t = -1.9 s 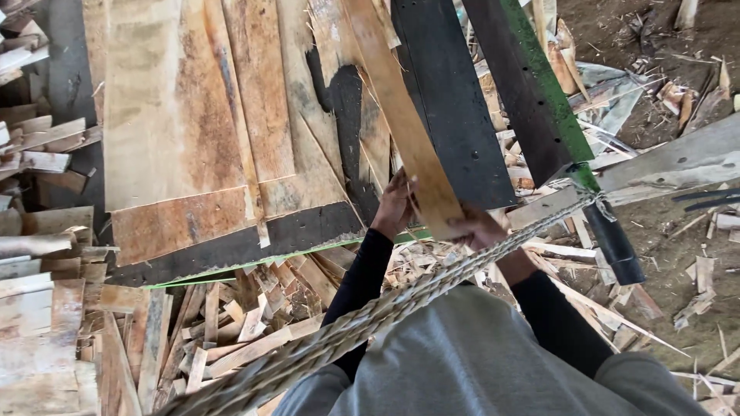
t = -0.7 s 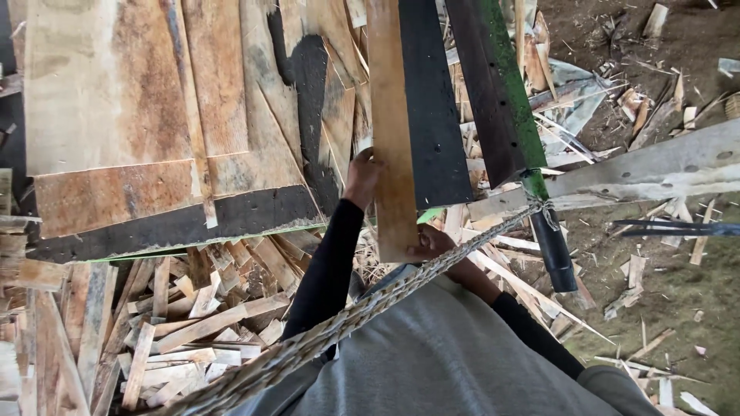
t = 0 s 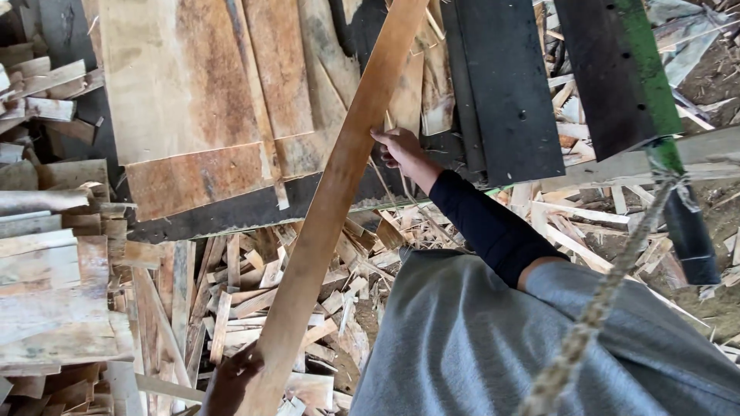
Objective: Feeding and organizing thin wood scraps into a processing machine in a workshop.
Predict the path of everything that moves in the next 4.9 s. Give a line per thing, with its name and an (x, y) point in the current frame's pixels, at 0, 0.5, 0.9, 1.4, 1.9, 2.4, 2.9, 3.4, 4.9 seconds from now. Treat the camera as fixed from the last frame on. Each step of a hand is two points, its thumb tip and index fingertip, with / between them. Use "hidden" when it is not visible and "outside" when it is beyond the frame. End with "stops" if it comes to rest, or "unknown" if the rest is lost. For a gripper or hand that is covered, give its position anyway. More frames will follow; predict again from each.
long tan veneer strip: (341, 179) (293, 198) (299, 151) (320, 93) (309, 104) (281, 94) (349, 71) outside (505, 70)
green cutter blade lever with black handle: (624, 87) (624, 87) (624, 87) (701, 86) (590, 105) (666, 31) (646, 53) stops
left hand: (260, 363)/(257, 340) (287, 255)/(290, 232) (255, 169)/(253, 158) (277, 103)/(274, 96) (278, 109)/(273, 103) (274, 98)/(260, 83) (352, 88)/(335, 59) outside (486, 212)/(480, 187)
right hand: (373, 131)/(380, 141) (341, 162)/(335, 158) (535, 220)/(519, 193) (676, 210)/(691, 193) (585, 221)/(606, 204) (654, 216)/(683, 191) (539, 198)/(558, 167) (502, 218)/(502, 198) (488, 131)/(515, 105)

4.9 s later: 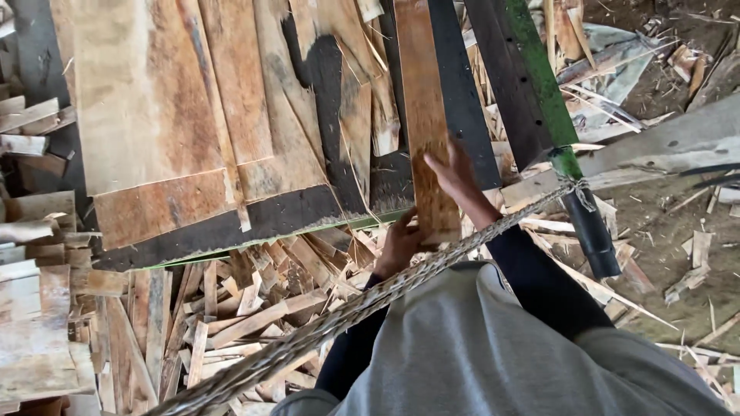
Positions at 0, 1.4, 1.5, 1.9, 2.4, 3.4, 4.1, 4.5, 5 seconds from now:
long tan veneer strip: (423, 98) (466, 134) (466, 134) (466, 103) (470, 88) (460, 97) (455, 102) (467, 119) (473, 134)
green cutter blade lever with black handle: (530, 87) (573, 124) (572, 118) (561, 117) (569, 107) (518, 108) (514, 107) (561, 107) (556, 132)
left hand: (428, 225)/(424, 203) (423, 227)/(423, 210) (425, 235)/(425, 220) (453, 214)/(447, 215) (469, 178)/(458, 156) (465, 157)/(460, 143) (463, 172)/(453, 154) (474, 225)/(483, 220) (504, 235)/(498, 219)
right hand: (426, 152)/(449, 129) (615, 206)/(604, 199) (610, 190)/(599, 185) (576, 243)/(585, 223) (587, 245)/(599, 219) (548, 224)/(567, 202) (538, 230)/(559, 210) (621, 204)/(576, 196) (504, 253)/(510, 242)

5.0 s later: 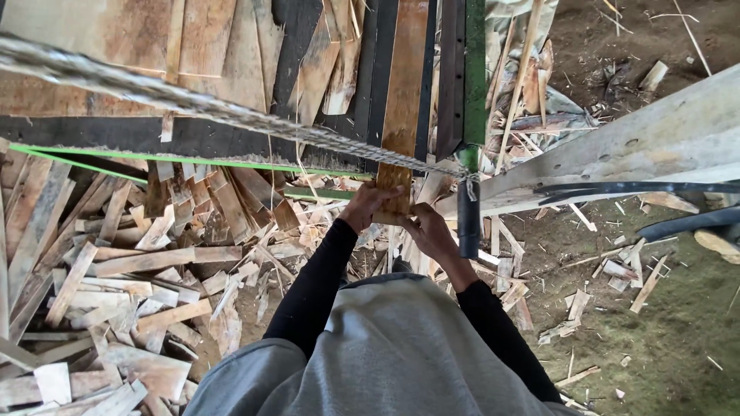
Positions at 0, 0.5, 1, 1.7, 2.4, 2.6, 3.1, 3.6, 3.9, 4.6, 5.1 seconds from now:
long tan veneer strip: (404, 98) (390, 88) (272, 188) (110, 365) (185, 274) (185, 274) hidden hidden hidden hidden hidden
reddish-brown veneer strip with white patches: (313, 69) (313, 69) (313, 69) (313, 69) (313, 69) (313, 69) (313, 69) (341, 44) (348, 36) outside outside
left hand: (402, 199)/(404, 187) (375, 198)/(374, 191) (263, 359)/(260, 355) outside (163, 370)/(119, 361) (229, 271)/(214, 248) (361, 198)/(364, 201) (350, 69)/(332, 52) (372, 23)/outside (290, 57)/(293, 52) (254, 58)/(248, 56)
right hand: (400, 218)/(409, 214) (413, 282)/(413, 250) (248, 244)/(245, 230) outside (190, 278)/(206, 253) (253, 254)/(260, 232) (344, 183)/(352, 177) (418, 259)/(417, 258) (478, 300)/(497, 301) (313, 110)/(345, 85) (337, 82)/(339, 85)

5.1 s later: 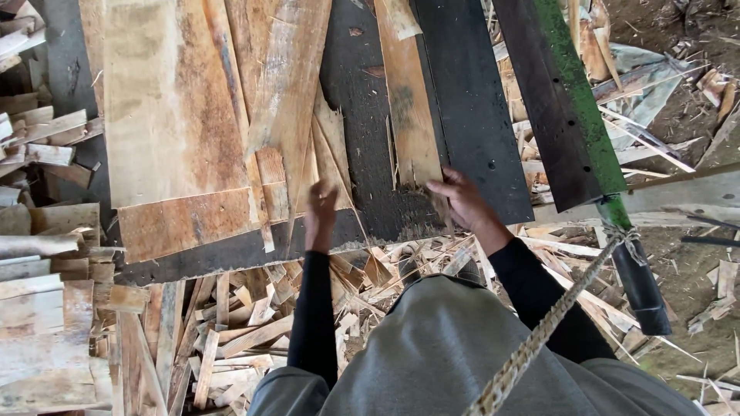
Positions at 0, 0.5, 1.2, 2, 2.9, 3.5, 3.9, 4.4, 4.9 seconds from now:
green cutter blade lever with black handle: (567, 116) (567, 116) (602, 159) (574, 174) (568, 114) (577, 135) (567, 138) (585, 169) (593, 181)
reddish-brown veneer strip with white patches: (407, 98) (356, 122) (335, 176) (343, 182) (396, 150) (381, 177) (327, 210) (314, 198) (321, 161)
left hand: (338, 187)/(327, 180) (408, 158)/(414, 155) (399, 174)/(400, 166) (435, 160)/(435, 154) (385, 225)/(380, 213) (384, 238)/(409, 239) (278, 322)/(279, 279) (236, 249)/(237, 236) (238, 176)/(242, 170)
right hand: (426, 185)/(423, 180) (474, 264)/(471, 234) (698, 259)/(661, 237) (597, 280)/(617, 259) (605, 277)/(620, 273) (602, 277)/(620, 273) (594, 276)/(613, 270) (607, 283)/(625, 279) (618, 290)/(641, 274)

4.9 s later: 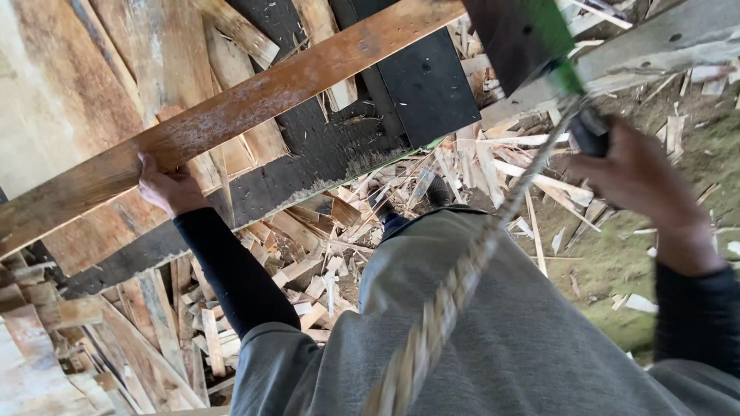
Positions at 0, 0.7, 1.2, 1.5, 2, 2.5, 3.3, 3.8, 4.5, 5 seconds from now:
green cutter blade lever with black handle: (526, 46) (519, 22) outside outside outside outside outside outside outside (518, 37)
reddish-brown veneer strip with white patches: (237, 110) (227, 135) (207, 127) (186, 62) (404, 33) (394, 48) (113, 180) (259, 66) (380, 45) (405, 26)
thin wood sliver: hidden hidden (339, 115) (356, 86) (106, 138) (269, 168) stops
left hand: (137, 151)/(142, 144) (141, 176)/(142, 166) (138, 120)/(142, 108) (106, 38)/(120, 31) outside (362, 109)/(320, 67) outside (68, 7)/outside (417, 137)/(385, 107) (427, 91)/(393, 61)
right hand: (568, 163)/(591, 140) (565, 143)/(605, 121) (457, 172)/(452, 148) (457, 191)/(467, 155) (474, 172)/(476, 177) (448, 167)/(447, 151) (336, 99)/(360, 7) (428, 178)/(430, 176) (453, 129)/(451, 107) (607, 116)/(554, 139)

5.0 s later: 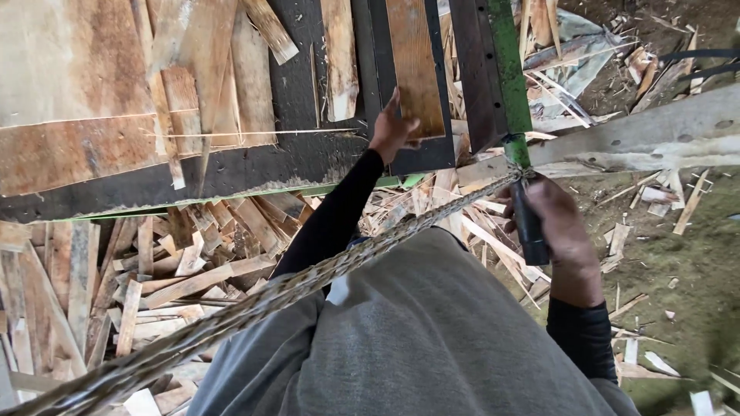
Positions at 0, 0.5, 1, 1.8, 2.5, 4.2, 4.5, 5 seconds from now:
green cutter blade lever with black handle: (494, 81) (478, 76) (472, 80) (478, 93) (484, 88) hidden hidden hidden
reddish-brown veneer strip with white patches: (414, 64) (419, 48) (417, 49) (428, 56) (433, 61) (195, 315) (201, 337) (221, 343)
left hand: (417, 123)/(395, 89) (425, 103)/(403, 71) (417, 97)/(401, 68) (426, 95)/(406, 55) (427, 101)/(410, 64) (297, 373)/(299, 357) (308, 409)/(312, 389) outside
right hand: (551, 177)/(508, 188) (491, 202)/(499, 200) (491, 204)/(498, 199) (486, 204)/(498, 194) (495, 207)/(510, 195) unknown

